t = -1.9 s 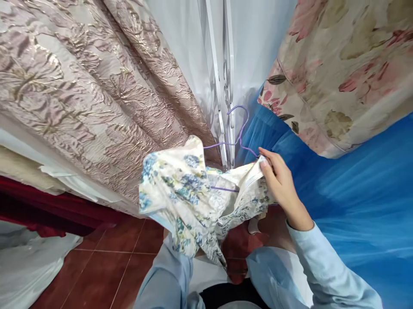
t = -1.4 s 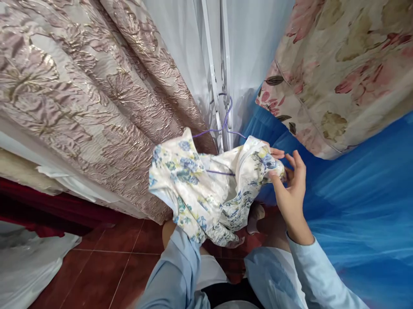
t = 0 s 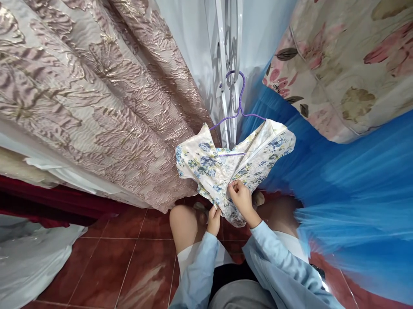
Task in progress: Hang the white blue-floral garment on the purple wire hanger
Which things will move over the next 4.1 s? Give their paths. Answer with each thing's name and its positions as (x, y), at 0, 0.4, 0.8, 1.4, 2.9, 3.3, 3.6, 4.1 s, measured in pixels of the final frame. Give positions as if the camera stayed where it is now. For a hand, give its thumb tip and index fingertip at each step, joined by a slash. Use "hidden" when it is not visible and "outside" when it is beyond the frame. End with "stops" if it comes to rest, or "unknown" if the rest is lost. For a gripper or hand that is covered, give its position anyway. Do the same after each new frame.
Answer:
white blue-floral garment: (231, 172) (235, 167) (236, 161) (233, 167) (240, 166) (240, 164) (237, 157) (237, 162)
left hand: (222, 205)/(224, 204) (222, 205)/(217, 201) (236, 200)/(236, 200) (234, 203)/(236, 207) (240, 137)/(238, 141) (238, 139)/(237, 142) (206, 124)/(208, 129) unknown
right hand: (229, 185)/(231, 188) (235, 194)/(237, 199) (233, 197)/(235, 205) (233, 137)/(231, 146) (240, 141)/(244, 149) (238, 149)/(240, 156) (234, 170)/(238, 176) (232, 181)/(233, 186)

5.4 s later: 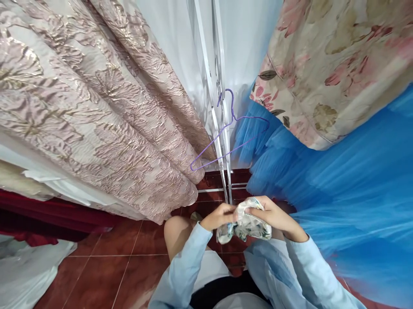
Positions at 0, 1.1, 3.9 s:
white blue-floral garment: (245, 223) (230, 195) (255, 172)
purple wire hanger: (232, 127) (232, 127) (247, 133)
left hand: (243, 218)/(245, 216) (183, 160)/(180, 159) (207, 152)/(207, 157)
right hand: (244, 210)/(245, 214) (267, 175)/(268, 175) (316, 167)/(296, 159)

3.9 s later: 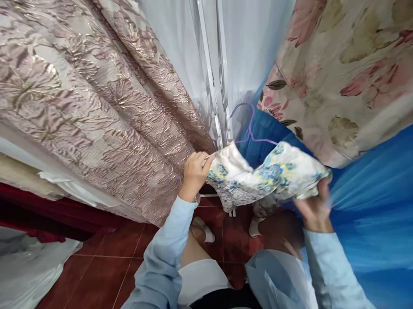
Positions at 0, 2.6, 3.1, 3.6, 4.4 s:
white blue-floral garment: (258, 180) (227, 190) (227, 188) (228, 187) (234, 178)
purple wire hanger: (250, 141) (211, 150) stops
right hand: (324, 178)/(301, 169) (232, 216)/(232, 217) (230, 212)/(232, 214) (226, 220)/(230, 229) (221, 208)/(225, 219)

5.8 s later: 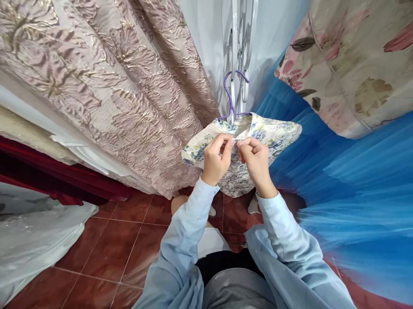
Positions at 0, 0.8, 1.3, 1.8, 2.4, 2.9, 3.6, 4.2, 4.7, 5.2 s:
white blue-floral garment: (237, 156) (235, 153) (231, 150) (228, 153) (235, 173) (240, 209) (263, 185) (240, 182) (226, 174) (241, 165)
left hand: (234, 141)/(234, 144) (231, 137)/(232, 138) (178, 124)/(181, 128) (173, 142)/(177, 146) (224, 175)/(221, 174) (245, 189)/(249, 185) (232, 202)/(221, 205) (223, 209)/(222, 203) (202, 195)/(206, 192) (198, 160)/(200, 161)
right hand: (238, 142)/(240, 150) (233, 140)/(237, 148) (235, 171)/(236, 177) (232, 176)/(234, 181) (230, 192)/(231, 192) (247, 198)/(247, 202) (292, 145)/(298, 151) (248, 137)/(251, 142) (235, 125)/(238, 127) (250, 125)/(249, 129)

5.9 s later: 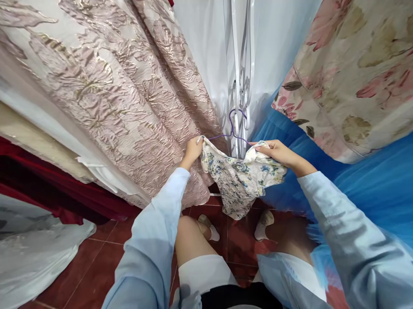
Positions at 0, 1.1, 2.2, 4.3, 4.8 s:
purple wire hanger: (232, 140) (237, 135) (234, 138) hidden (252, 133)
right hand: (254, 149)/(251, 151) (255, 150)/(249, 148) (267, 144)/(271, 152) (248, 217)/(247, 215) (238, 207)/(240, 210)

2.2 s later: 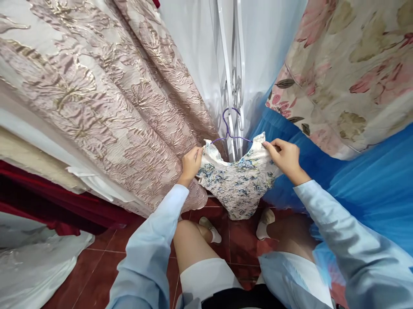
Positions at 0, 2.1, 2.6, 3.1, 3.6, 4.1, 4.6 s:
white blue-floral garment: (237, 180) hidden (238, 187) (245, 180) (242, 179) (246, 175) (246, 175)
purple wire hanger: (228, 140) hidden (246, 134) stops
right hand: (264, 143)/(267, 151) (248, 219)/(247, 217) (237, 209)/(240, 211) (246, 214)/(249, 219) (243, 206)/(244, 195) (249, 213)/(246, 215) (252, 211)/(251, 212)

